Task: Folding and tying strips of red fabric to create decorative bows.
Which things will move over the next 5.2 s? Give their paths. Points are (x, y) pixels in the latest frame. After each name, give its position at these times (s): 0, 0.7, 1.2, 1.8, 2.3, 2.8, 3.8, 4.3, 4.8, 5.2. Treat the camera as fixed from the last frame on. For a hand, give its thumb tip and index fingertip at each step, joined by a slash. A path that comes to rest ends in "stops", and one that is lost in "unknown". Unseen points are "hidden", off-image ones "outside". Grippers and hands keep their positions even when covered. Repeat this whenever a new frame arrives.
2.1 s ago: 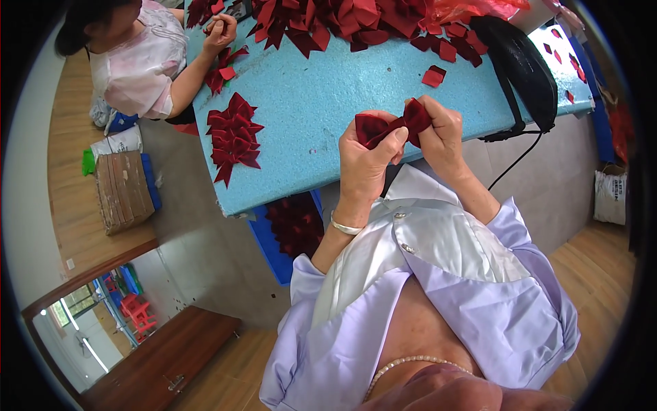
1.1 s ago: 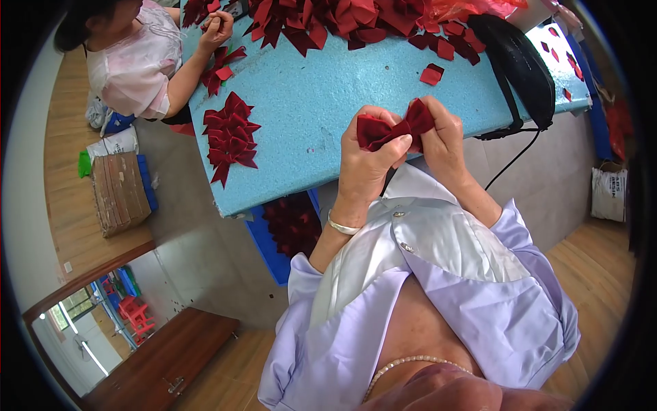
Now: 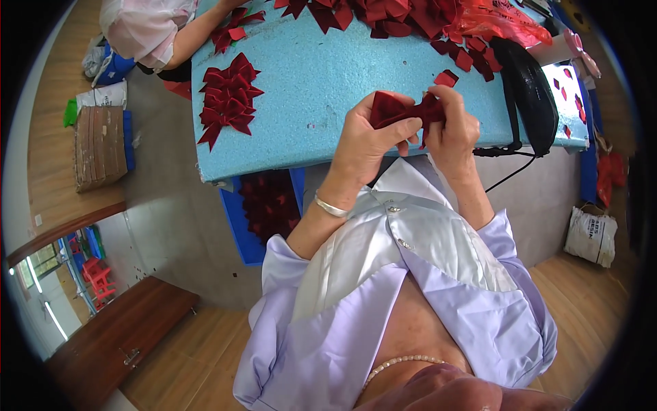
dark red velvet bow: (413, 111) (404, 121) (402, 123) (406, 121) (396, 118) (399, 125) (396, 120) (393, 119) (392, 119) (381, 111)
left hand: (414, 124)/(409, 105) (410, 127)/(403, 116) (408, 127)/(401, 118) (405, 128)/(400, 119) (416, 134)/(410, 124) (409, 131)/(410, 125) (389, 121)/(388, 116) (398, 124)/(391, 116) (392, 129)/(388, 121) (373, 110)/(370, 100)
right hand: (439, 113)/(432, 91) (429, 123)/(422, 105) (427, 128)/(419, 120) (430, 114)/(419, 108) (399, 113)/(392, 84) (388, 105)/(396, 104) (387, 102)/(395, 111) (388, 102)/(393, 105) (380, 84)/(396, 107) (401, 110)/(396, 107)

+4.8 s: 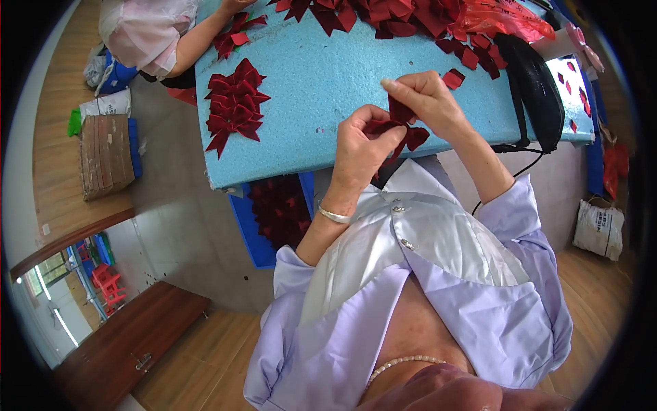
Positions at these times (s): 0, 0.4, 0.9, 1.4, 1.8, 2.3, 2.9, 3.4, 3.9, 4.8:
dark red velvet bow: (400, 122) (390, 115) (385, 119) (396, 126) (395, 120) stops
left hand: (402, 132)/(396, 124) (382, 114)/(379, 104) (393, 127)/(383, 112) (403, 133)/(395, 120) (381, 114)/(388, 115) (371, 130)/(380, 123) (392, 138)/(394, 131) (385, 121)/(387, 121) (391, 120)/(390, 122) (387, 129)/(385, 111)
right hand: (388, 88)/(404, 110) (410, 114)/(404, 110) (424, 116)/(420, 112) (420, 104)/(419, 112) (418, 118)/(413, 97) (423, 113)/(417, 100) (405, 124)/(410, 120) (402, 121)/(410, 122) (402, 124)/(408, 123) (410, 115)/(407, 118)

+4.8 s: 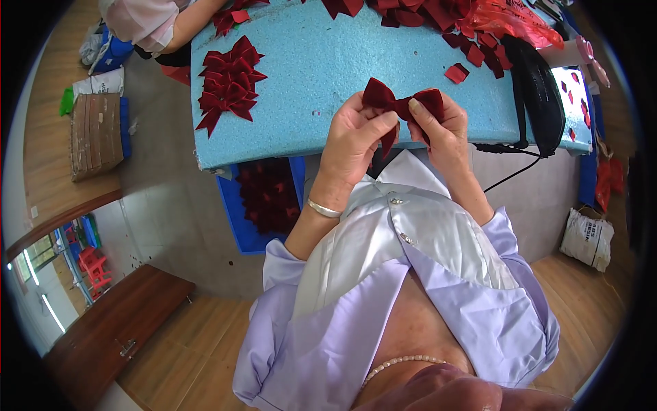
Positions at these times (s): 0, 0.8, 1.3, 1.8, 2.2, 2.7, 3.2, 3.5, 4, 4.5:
left hand: (388, 115)/(387, 97) (402, 106)/(396, 99) (408, 109)/(401, 101) (411, 110)/(405, 104) (411, 108)/(403, 104) (415, 113)/(410, 109) (413, 113)/(408, 104) (414, 119)/(413, 107) (414, 116)/(414, 111) (418, 117)/(417, 117)
right hand: (413, 103)/(409, 107) (430, 103)/(413, 92) (432, 112)/(434, 77) (434, 105)/(431, 95) (435, 108)/(432, 100) (439, 109)/(438, 100) (439, 107)/(436, 93) (440, 108)/(439, 94) (441, 111)/(433, 91) (436, 119)/(424, 88)

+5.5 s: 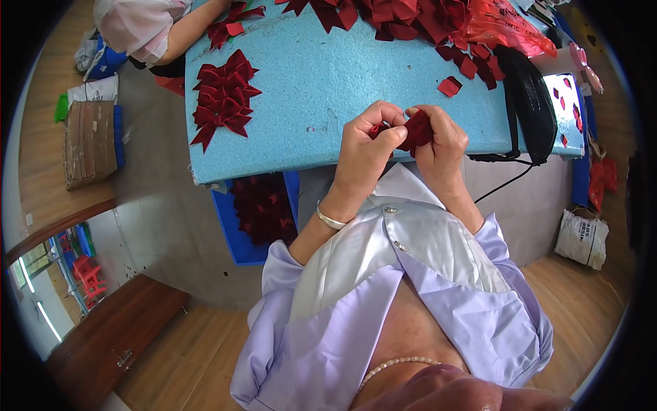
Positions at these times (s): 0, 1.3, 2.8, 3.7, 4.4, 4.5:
dark red velvet bow: (404, 132) (398, 115) (399, 124) (380, 117) (387, 115) (387, 115)
left hand: (405, 131)/(401, 128) (373, 88)/(384, 94) (383, 107)/(395, 110) (353, 91)/(368, 105) (394, 115)/(382, 111) (394, 115)/(382, 110)
right hand: (422, 124)/(416, 110) (421, 99)/(410, 110) (415, 110)/(410, 118) (401, 109)/(394, 115) stops

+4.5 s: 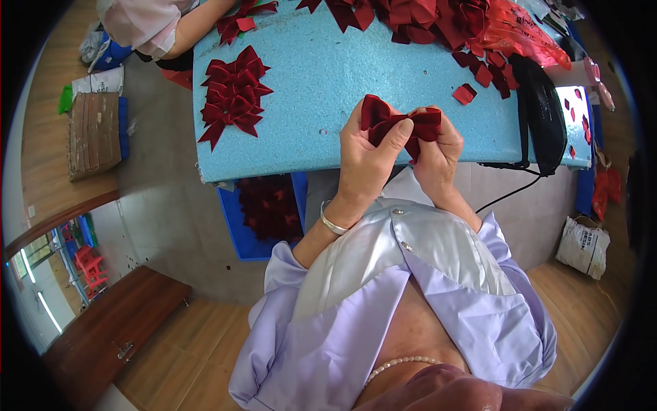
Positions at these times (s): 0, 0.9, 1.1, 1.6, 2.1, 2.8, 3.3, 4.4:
dark red velvet bow: (403, 123) (404, 117) (408, 127) (406, 140) (409, 142) (403, 122) (412, 133) (421, 141)
left hand: (411, 125)/(399, 119) (413, 131)/(399, 117) (420, 139)/(405, 125) (412, 150)/(399, 143) (413, 138)/(411, 131) (393, 106)/(391, 101) (407, 115)/(404, 110) (402, 151)/(395, 150)
right hand: (416, 122)/(411, 123) (419, 106)/(405, 113) (419, 115)/(408, 120) (426, 121)/(421, 127) (419, 135)/(415, 119) (409, 138)/(407, 130) (410, 133)/(404, 117) (421, 143)/(415, 127)

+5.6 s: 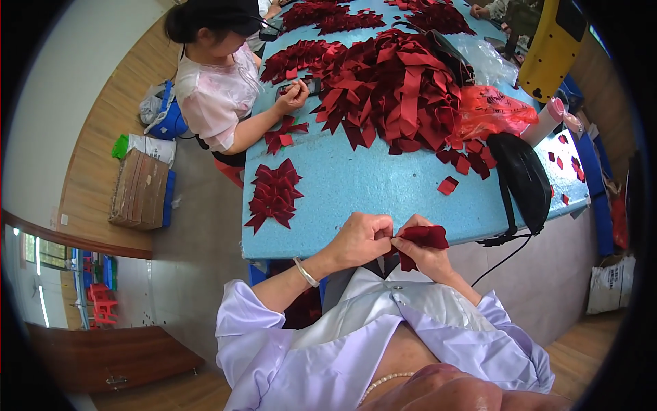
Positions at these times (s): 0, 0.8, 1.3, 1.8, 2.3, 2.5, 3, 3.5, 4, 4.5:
dark red velvet bow: (416, 240) (402, 224) (402, 218) (401, 222) (399, 215) (397, 213) (401, 219) (402, 222) (401, 227) (401, 230)
left hand: (390, 239)/(386, 241) (378, 235)/(380, 206) (390, 235)/(379, 203) (390, 238)/(384, 210) (387, 214)/(384, 205) (381, 207)/(385, 206) (387, 213)/(386, 204) (389, 221)/(392, 210) (387, 220)/(387, 211) (392, 226)/(389, 218)
right hand: (395, 242)/(403, 240) (411, 216)/(403, 214) (412, 210)/(403, 206) (410, 216)/(401, 211) (405, 213)/(398, 207) (401, 218)/(397, 208) (413, 231)/(416, 204) (399, 229)/(404, 222) (398, 230)/(404, 226) (397, 234)/(409, 234)

